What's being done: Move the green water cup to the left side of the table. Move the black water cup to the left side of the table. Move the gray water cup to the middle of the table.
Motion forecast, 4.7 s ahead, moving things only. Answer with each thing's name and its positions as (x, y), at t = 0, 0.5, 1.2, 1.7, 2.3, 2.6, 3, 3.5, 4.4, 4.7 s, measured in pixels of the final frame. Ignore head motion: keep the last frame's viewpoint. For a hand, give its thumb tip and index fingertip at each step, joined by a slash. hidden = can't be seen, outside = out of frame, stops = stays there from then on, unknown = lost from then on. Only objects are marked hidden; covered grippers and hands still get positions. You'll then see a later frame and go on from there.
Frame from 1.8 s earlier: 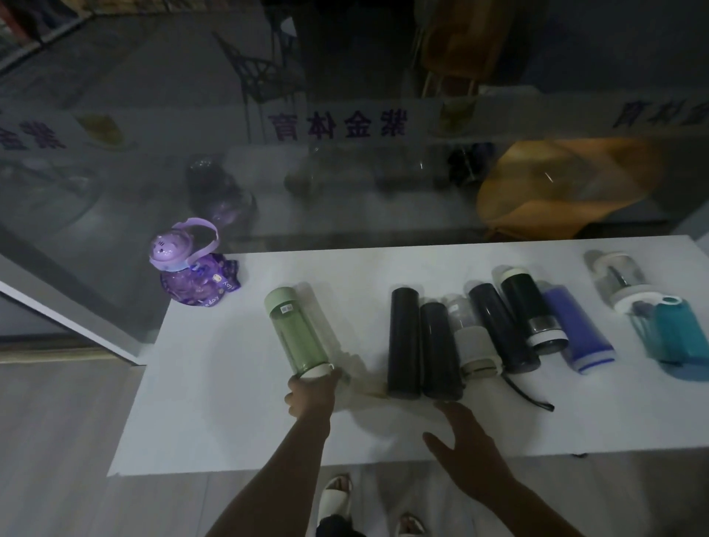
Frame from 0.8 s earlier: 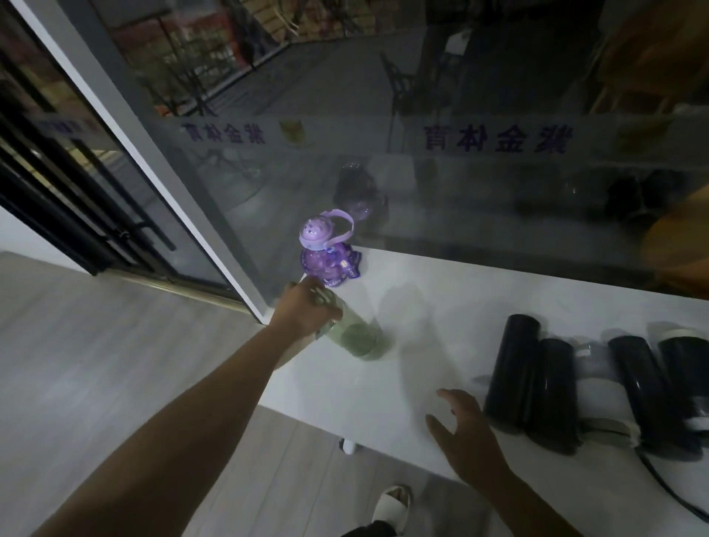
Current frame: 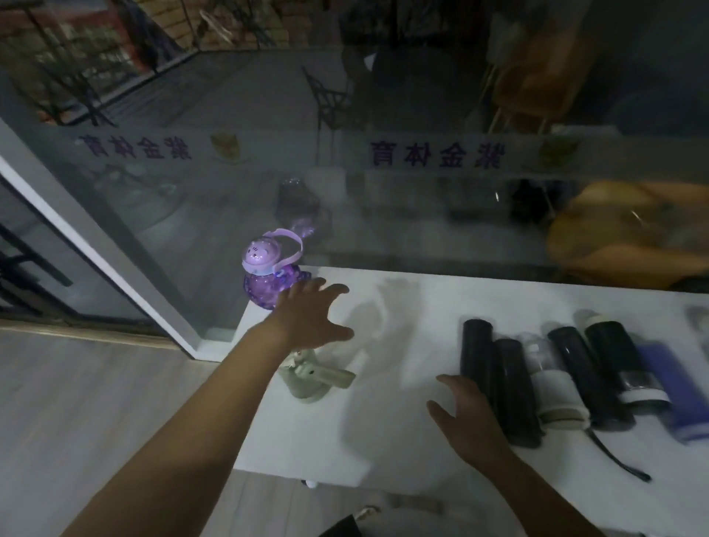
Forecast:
tall black flask: (477, 357) (479, 368) (465, 376) (428, 381) (395, 366) (392, 360) stops
dark gray lidded cup: (515, 392) (515, 392) (515, 392) (515, 392) (515, 392) (515, 392) (515, 392) (510, 385) (461, 391) (458, 391)
left hand: (353, 330)/(347, 284) (500, 413)/(469, 370) (488, 431)/(452, 396) (442, 393)/(416, 365) (417, 358)/(409, 323) (457, 354)/(447, 308) (458, 463)/(425, 414) (420, 476)/(402, 428) (413, 476)/(403, 426) (413, 480)/(404, 427)
right hand: (429, 402)/(438, 378) (531, 451)/(544, 434) (578, 417)/(573, 389) (544, 428)/(533, 396) (574, 447)/(560, 414) (562, 459)/(549, 422) (540, 459)/(547, 446) (490, 407)/(506, 429) (458, 405)/(468, 355) (454, 402)/(464, 351)

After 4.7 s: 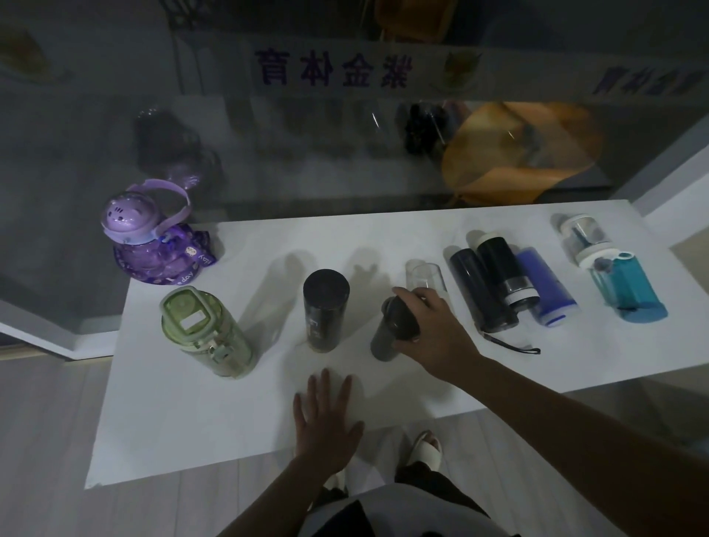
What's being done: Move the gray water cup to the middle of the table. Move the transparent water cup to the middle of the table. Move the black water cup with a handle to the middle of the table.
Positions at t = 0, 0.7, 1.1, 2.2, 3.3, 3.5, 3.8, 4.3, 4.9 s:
transparent cup with cream lid: (427, 281) (427, 281) (427, 281) (434, 281) (416, 269) stops
black cup with strap handle: (483, 290) (483, 290) (483, 290) (483, 290) (483, 290) (482, 288) (471, 291) (465, 313) (473, 316)
left hand: (362, 419)/(346, 373) (383, 418)/(370, 385) (493, 354)/(475, 321) (483, 277)/(440, 243) (535, 277)/(512, 242) (557, 312)/(509, 285) (546, 313)/(488, 304) (535, 342)/(491, 328) (526, 318)/(479, 295)
right hand: (393, 339)/(396, 287) (453, 346)/(457, 305) (502, 348)/(499, 319) (559, 334)/(552, 311) (592, 361)/(596, 334) (593, 340)/(600, 316) (594, 339)/(594, 311) (593, 324)/(584, 302) (569, 311)/(557, 286)

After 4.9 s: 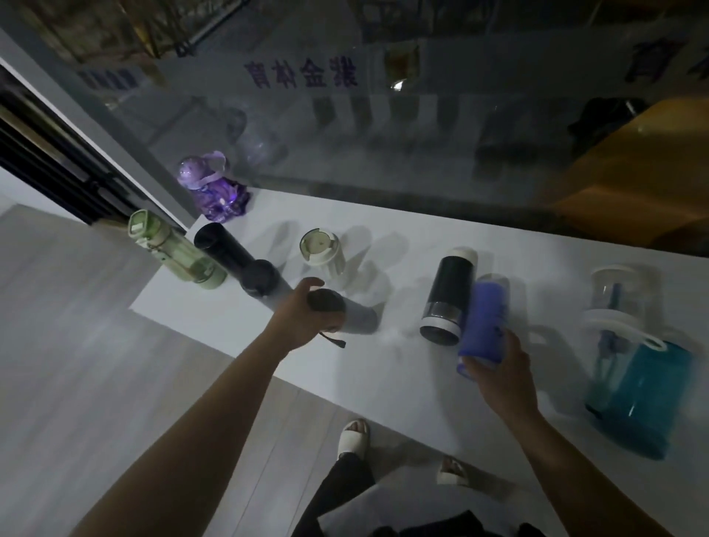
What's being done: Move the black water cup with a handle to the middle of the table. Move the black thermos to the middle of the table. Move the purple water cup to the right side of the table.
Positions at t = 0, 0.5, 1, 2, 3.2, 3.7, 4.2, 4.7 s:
black thermos with silver band: (449, 297) (449, 297) (449, 297) (438, 278) (428, 271) stops
blue-purple cylindrical cup: (483, 324) (480, 328) (497, 338) (514, 371) (515, 376) (508, 355) (472, 335) (472, 337)
left hand: (344, 322)/(325, 287) (351, 311)/(349, 277) (426, 307)/(415, 263) (433, 309)/(409, 272) (466, 315)/(456, 257) (404, 407)/(397, 355) (401, 409)/(395, 358) (405, 409)/(410, 368)
right hand: (459, 359)/(489, 333) (452, 358)/(486, 340) (466, 369)/(505, 354) (507, 416)/(532, 400) (507, 428)/(542, 404) (499, 381)/(530, 344) (452, 334)/(469, 291) (441, 332)/(474, 294)

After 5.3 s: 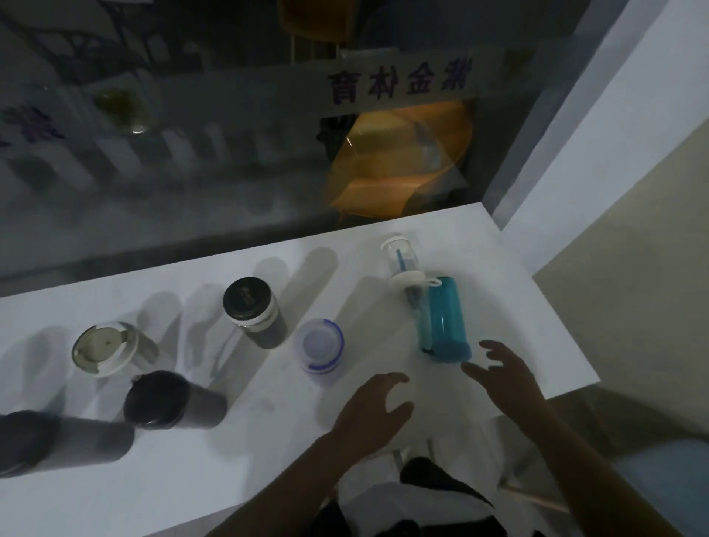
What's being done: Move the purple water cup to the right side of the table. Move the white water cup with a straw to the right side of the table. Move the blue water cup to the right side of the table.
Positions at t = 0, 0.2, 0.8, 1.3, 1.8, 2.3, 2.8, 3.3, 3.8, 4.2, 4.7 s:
white cup with straw: (403, 266) (403, 266) (405, 265) (368, 282) (363, 279) stops
teal blue water bottle: (445, 319) (445, 319) (445, 319) (448, 316) (444, 317) (441, 316) (441, 315) (444, 319) (439, 330) (471, 328) (471, 328)
left hand: (411, 402)/(407, 376) (436, 317)/(414, 302) (438, 275)/(425, 290) (405, 267)/(369, 259) (393, 279)/(365, 231) (421, 270)/(390, 231) (396, 420)/(375, 373) (379, 462)/(366, 414) (365, 464)/(355, 424) (337, 470)/(319, 419) outside
right hand: (460, 364)/(477, 345) (470, 353)/(482, 335) (477, 345)/(480, 322) (452, 332)/(461, 315) (448, 336)/(454, 332) (435, 342)/(449, 329) (445, 333)/(464, 309) (450, 327)/(446, 290) (430, 321)/(438, 279) (365, 323)/(371, 285) (249, 502)/(222, 449)

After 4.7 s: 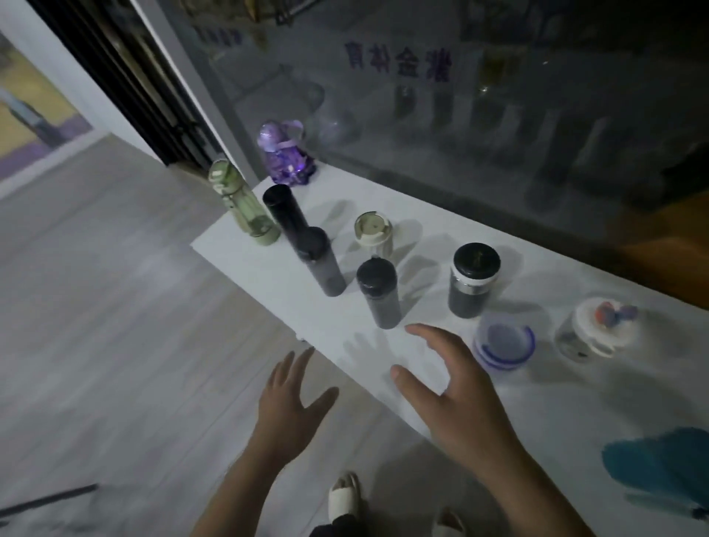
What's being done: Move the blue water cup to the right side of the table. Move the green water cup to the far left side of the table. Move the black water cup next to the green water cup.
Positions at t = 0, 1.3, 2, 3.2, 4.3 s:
green translucent water bottle: (244, 203) (244, 203) (255, 192) (308, 148) (306, 147)
left hand: (335, 384)/(309, 344) (180, 269)/(165, 244) (231, 232)/(234, 210) (236, 231)/(253, 209) (259, 228)/(273, 204)
right hand: (396, 371)/(404, 329) (187, 213)/(206, 170) (224, 175)/(240, 151) (284, 135)/(309, 110) (257, 177)/(286, 155)

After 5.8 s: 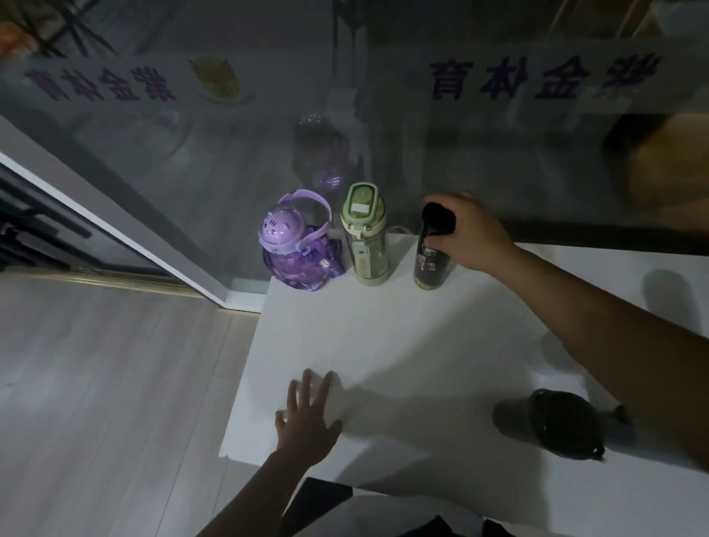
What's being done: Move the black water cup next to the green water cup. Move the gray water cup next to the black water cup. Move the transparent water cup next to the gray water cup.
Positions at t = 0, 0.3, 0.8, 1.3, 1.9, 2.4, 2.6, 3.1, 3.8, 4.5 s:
dark gray lidded cup: (551, 423) (551, 423) (551, 423) (538, 406) (518, 343) (497, 258) (493, 258) (498, 258) (509, 260) (509, 260)
transparent cup with cream lid: (552, 354) (552, 354) (552, 354) (552, 354) (552, 354) (552, 354) (552, 354) (552, 354) (552, 354) (606, 348)
left hand: (342, 419)/(329, 370) (340, 423)/(326, 377) (388, 401)/(375, 351) (401, 433)/(390, 376) (384, 439)/(382, 384) (397, 433)/(389, 380) (395, 432)/(390, 381) (393, 435)/(389, 381) (405, 430)/(397, 389) (603, 405)/(627, 328)
right hand: (430, 240)/(428, 198) (425, 243)/(427, 193) (514, 308)/(539, 263) (525, 458)/(549, 393) (527, 358)/(531, 305) (511, 262)/(508, 219) (506, 260)/(502, 216) (506, 258)/(500, 218) (554, 302)/(577, 260) outside

